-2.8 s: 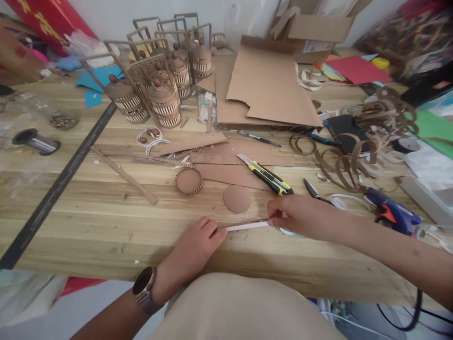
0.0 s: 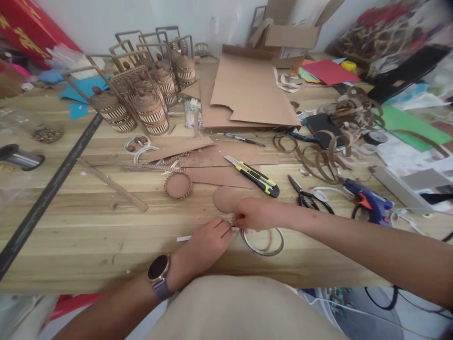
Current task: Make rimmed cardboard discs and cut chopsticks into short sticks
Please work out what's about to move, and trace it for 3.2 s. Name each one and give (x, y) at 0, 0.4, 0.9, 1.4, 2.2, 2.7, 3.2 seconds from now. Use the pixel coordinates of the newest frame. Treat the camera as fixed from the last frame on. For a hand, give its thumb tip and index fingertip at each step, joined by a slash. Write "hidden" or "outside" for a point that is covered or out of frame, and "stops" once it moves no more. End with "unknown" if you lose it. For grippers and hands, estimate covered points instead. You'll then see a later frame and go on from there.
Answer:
thin white tape roll: (263, 239) (267, 242) (293, 232) (298, 236) (299, 238) hidden hidden
narrow printed cardboard strip: (234, 227) (237, 226) (238, 225) (240, 225) (240, 225) (202, 234) (204, 234)
white tape backing strip: (234, 230) (236, 229) (241, 228) (243, 227) (244, 227) (201, 236) (202, 235)
left hand: (227, 238)/(229, 239) (227, 239)/(229, 239) (228, 236)/(234, 234) (228, 235)/(237, 229) (228, 235)/(237, 229) (254, 221)/(255, 220) (253, 220)/(258, 223)
right hand: (239, 225)/(242, 234) (246, 225)/(243, 236) (265, 223)/(270, 230) (270, 223)/(274, 228) (270, 222)/(273, 226) (261, 217)/(262, 222) (265, 218)/(261, 214)

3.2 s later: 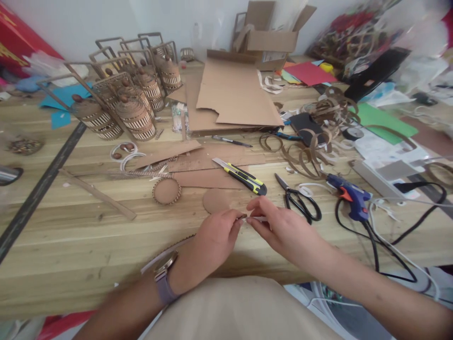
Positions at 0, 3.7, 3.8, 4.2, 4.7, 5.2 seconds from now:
narrow printed cardboard strip: (193, 238) (228, 215) (227, 217) (234, 215) (247, 212) (236, 219)
white tape backing strip: (191, 240) (229, 216) (229, 217) (236, 215) (248, 214) (232, 220)
left hand: (241, 220)/(246, 223) (223, 222)/(232, 214) (224, 222)/(234, 217) (216, 223)/(223, 232) (213, 225)/(227, 220) (205, 222)/(219, 210)

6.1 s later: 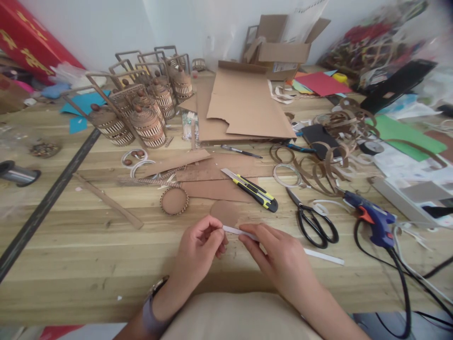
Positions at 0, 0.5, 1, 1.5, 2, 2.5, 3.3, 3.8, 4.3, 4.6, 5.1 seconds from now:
narrow printed cardboard strip: (258, 240) (262, 246) (264, 273) (265, 273) (260, 268) (259, 269) (271, 289) (263, 277) (258, 279) (258, 279) (241, 264)
white tape backing strip: (251, 237) (255, 242) (264, 271) (265, 271) (258, 266) (258, 267) (271, 288) (263, 275) (258, 277) (257, 277) (235, 258)
left hand: (224, 231)/(224, 238) (233, 228)/(234, 229) (239, 232)/(235, 245) (240, 238)/(231, 251) (244, 243)/(231, 256) (245, 243)/(234, 257) (242, 241)/(235, 256) (248, 247)/(236, 259) (246, 247)/(237, 261) (244, 248)/(237, 262) (201, 221)/(200, 229)
right hand: (245, 235)/(240, 234) (241, 237)/(236, 244) (241, 231)/(238, 240) (242, 241)/(240, 252) (242, 244)/(243, 255) (244, 245)/(241, 256) (245, 243)/(243, 256) (246, 246)/(247, 259) (248, 245)/(250, 259) (246, 245)/(249, 260) (241, 254)/(244, 270)

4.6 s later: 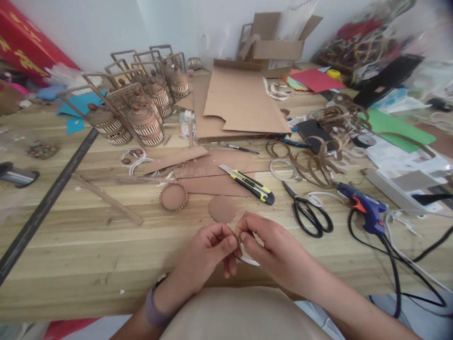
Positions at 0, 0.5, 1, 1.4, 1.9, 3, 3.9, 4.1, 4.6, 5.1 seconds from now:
narrow printed cardboard strip: (255, 264) (238, 251) (249, 192) (241, 176) (216, 183) (208, 179) (206, 180) (206, 178) stops
white tape backing strip: (254, 263) (233, 246) (250, 192) (242, 176) (218, 183) (209, 179) (208, 180) (207, 178) stops
left hand: (241, 236)/(235, 251) (199, 211)/(199, 220) (219, 210)/(216, 215) (237, 230)/(225, 231) (232, 222)/(219, 224) (232, 229)/(222, 236) (231, 234)/(221, 243) (230, 236)/(220, 245) (230, 235)/(219, 244) (230, 233)/(218, 241)
right hand: (244, 234)/(246, 248) (239, 243)/(242, 258) (240, 215)/(242, 218) (234, 206)/(234, 202) (234, 229)/(227, 232) (235, 237)/(230, 250) (235, 240)/(230, 253) stops

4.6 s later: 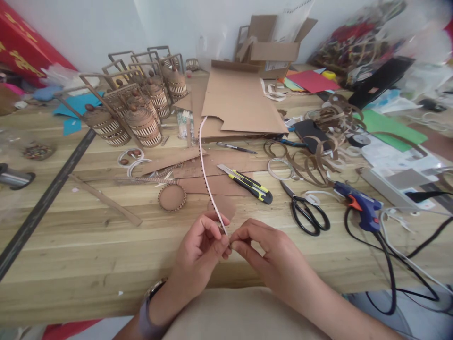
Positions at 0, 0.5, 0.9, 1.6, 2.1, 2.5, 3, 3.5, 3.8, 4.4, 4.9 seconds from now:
narrow printed cardboard strip: (204, 176) (207, 176) (199, 182) (208, 180) (209, 178) (216, 186) (218, 187) (220, 188) (220, 188) (223, 186) (225, 184)
white tape backing strip: (205, 176) (208, 176) (200, 182) (209, 180) (211, 178) (217, 186) (220, 187) (221, 188) (221, 188) (224, 186) (226, 184)
left hand: (228, 234)/(217, 243) (228, 232)/(216, 240) (227, 228)/(214, 236) (232, 231)/(222, 234) (228, 228)/(223, 227) (233, 229)/(224, 226) (231, 230)/(224, 226) (232, 229)/(225, 225) (231, 229)/(225, 225) (234, 231)/(230, 227) (234, 240)/(234, 224)
right hand: (234, 241)/(231, 255) (235, 238)/(231, 253) (235, 238)/(229, 247) (237, 238)/(236, 250) (235, 237)/(230, 247) (235, 236)/(228, 243) (236, 236)/(227, 242) (237, 239)/(227, 243) (238, 239)/(226, 243) (238, 236)/(231, 249) (239, 234)/(233, 249)

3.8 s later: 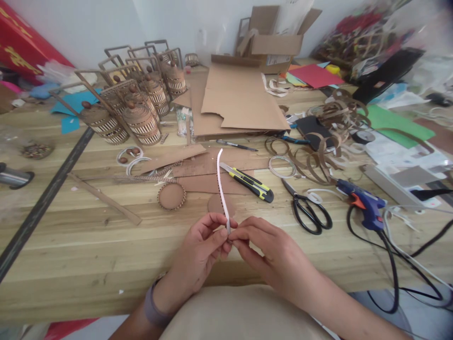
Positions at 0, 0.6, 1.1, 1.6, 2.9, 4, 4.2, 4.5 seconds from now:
narrow printed cardboard strip: (219, 187) (222, 185) (225, 183) (226, 181) (228, 187) (251, 241) (255, 242) (236, 236)
white tape backing strip: (221, 187) (224, 185) (226, 183) (227, 181) (230, 187) (287, 175) (313, 170) hidden
left hand: (231, 229)/(225, 224) (234, 231)/(230, 227) (234, 240)/(234, 224) (236, 241)/(232, 225) (234, 245)/(233, 226) (191, 328)/(240, 252) (192, 328)/(243, 257) (199, 334)/(243, 259)
right hand: (238, 239)/(226, 244) (238, 236)/(231, 249) (240, 234)/(233, 250) (239, 235)/(232, 248) (243, 228)/(242, 240) (296, 178)/(291, 179) (329, 166)/(321, 163) (353, 168)/(344, 155)

